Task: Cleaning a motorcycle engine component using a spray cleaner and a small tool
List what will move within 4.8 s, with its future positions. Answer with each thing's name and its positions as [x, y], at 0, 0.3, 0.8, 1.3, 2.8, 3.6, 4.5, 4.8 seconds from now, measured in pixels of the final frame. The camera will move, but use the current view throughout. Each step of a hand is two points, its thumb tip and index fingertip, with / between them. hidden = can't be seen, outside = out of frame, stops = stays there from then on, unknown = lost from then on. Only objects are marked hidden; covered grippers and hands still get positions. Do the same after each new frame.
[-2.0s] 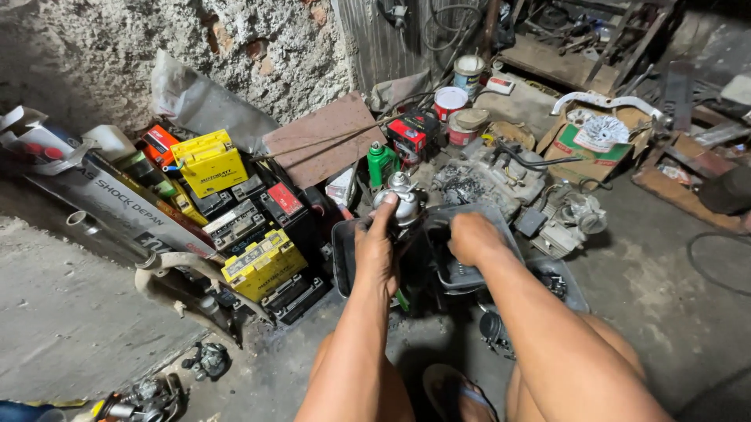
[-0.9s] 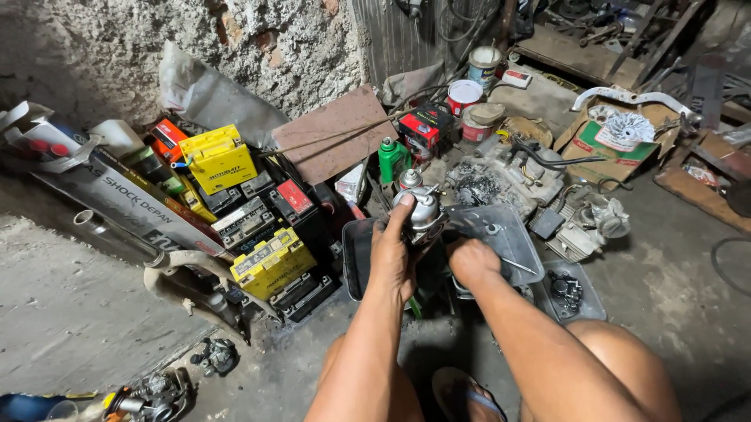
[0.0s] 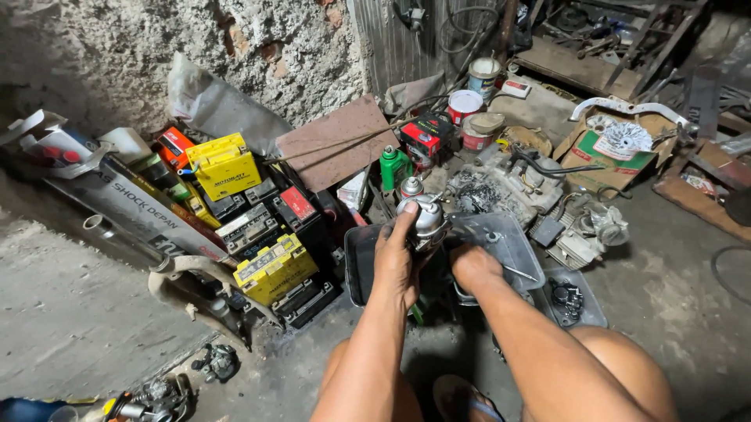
left hand: [418, 201]/[412, 213] [400, 195]/[406, 208] [399, 212]/[406, 215] [409, 218]/[414, 221] stops
right hand: [453, 260]/[460, 259] [452, 256]/[458, 250] [480, 183]/[480, 169] [448, 198]/[439, 188] [420, 224]/[425, 214] [434, 218]/[433, 204] [428, 215]/[427, 192] [429, 220]/[425, 202]

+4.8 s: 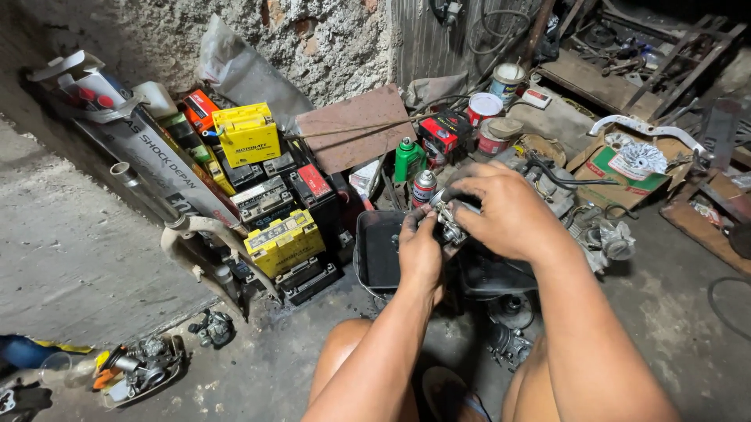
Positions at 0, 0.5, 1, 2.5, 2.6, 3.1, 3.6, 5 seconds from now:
left hand: [433, 211]/[434, 205] [432, 208]/[433, 194] [442, 205]/[439, 189] [447, 205]/[452, 192] [445, 204]/[450, 192] [443, 203]/[446, 191] [475, 215]/[446, 192] [478, 220]/[445, 189]
right hand: [453, 208]/[450, 190] [458, 202]/[452, 188] [455, 202]/[453, 185] [458, 199]/[455, 178] [458, 203]/[455, 179] [452, 198]/[451, 184] [465, 195]/[461, 180] [461, 199]/[461, 177]

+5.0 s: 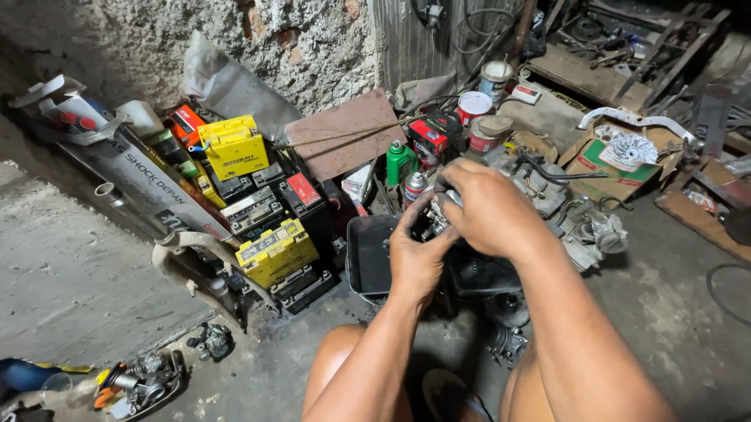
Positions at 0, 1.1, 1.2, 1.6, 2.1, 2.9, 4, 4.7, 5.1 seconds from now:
silver metal carburetor: [440, 216] [433, 210] [433, 209] [429, 209] [429, 211] [426, 201] [447, 221] [442, 218] [447, 214]
left hand: [461, 222]/[428, 192] [449, 216]/[418, 191] [451, 217]/[420, 190] [447, 215]/[415, 191] [444, 215]/[415, 193] [402, 194]/[404, 177] [425, 216]/[422, 211] [411, 210]/[418, 206] [415, 218]/[420, 209]
right hand: [443, 201]/[443, 180] [431, 204]/[429, 179] [431, 204]/[429, 178] [427, 203]/[425, 179] [425, 204]/[427, 182] [412, 245]/[443, 162] [434, 258]/[460, 190] [430, 253]/[458, 190] [436, 247]/[470, 187]

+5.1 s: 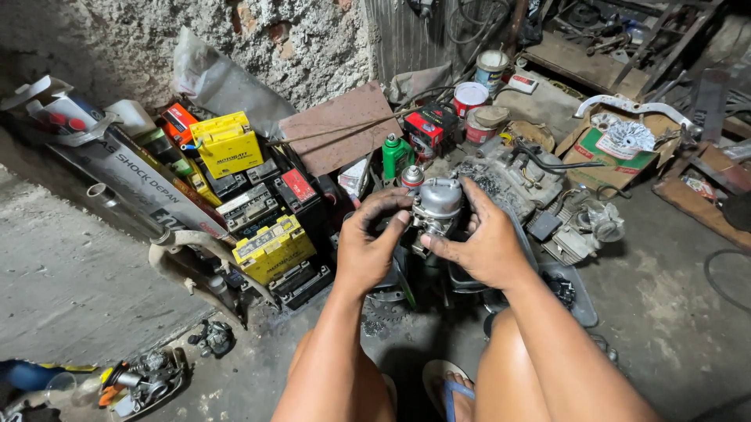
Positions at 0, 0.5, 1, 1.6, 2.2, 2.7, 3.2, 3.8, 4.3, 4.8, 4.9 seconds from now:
left hand: [406, 213]/[411, 203] [412, 210]/[406, 198] [406, 208]/[402, 191] [408, 207]/[407, 201] stops
right hand: [429, 241]/[462, 180] [426, 243]/[461, 178] [423, 246]/[454, 180] [424, 248]/[454, 181] [424, 249]/[452, 183] [424, 250]/[453, 184] [425, 249]/[456, 182] [425, 249]/[453, 183] [418, 244]/[443, 179] stops

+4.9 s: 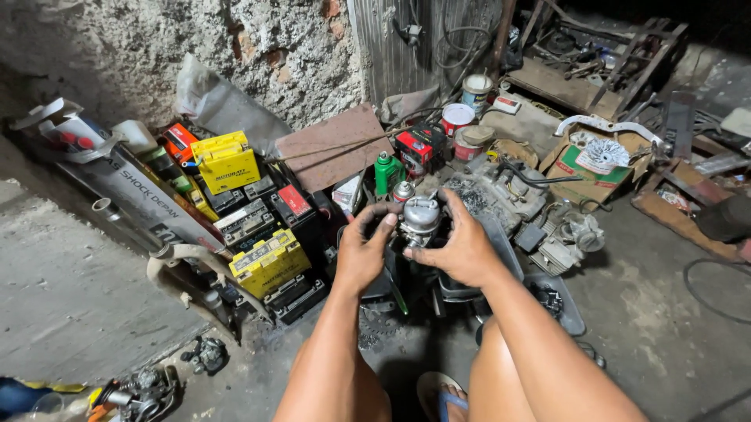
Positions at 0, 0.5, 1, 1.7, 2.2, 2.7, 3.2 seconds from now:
silver metal carburetor: [420, 222] [423, 221] [423, 221] [423, 219] [417, 222] [403, 225] [406, 225]
left hand: [394, 216]/[399, 211] [393, 215]/[400, 209] [407, 224]/[395, 211] [397, 215]/[399, 212] [398, 220]/[390, 215] [405, 212]/[383, 210] [411, 214]/[392, 209]
right hand: [406, 251]/[434, 187] [414, 252]/[440, 189] [415, 255]/[437, 193] [418, 252]/[439, 190] [408, 253]/[435, 184] [436, 216]/[435, 196] [432, 216]/[434, 203]

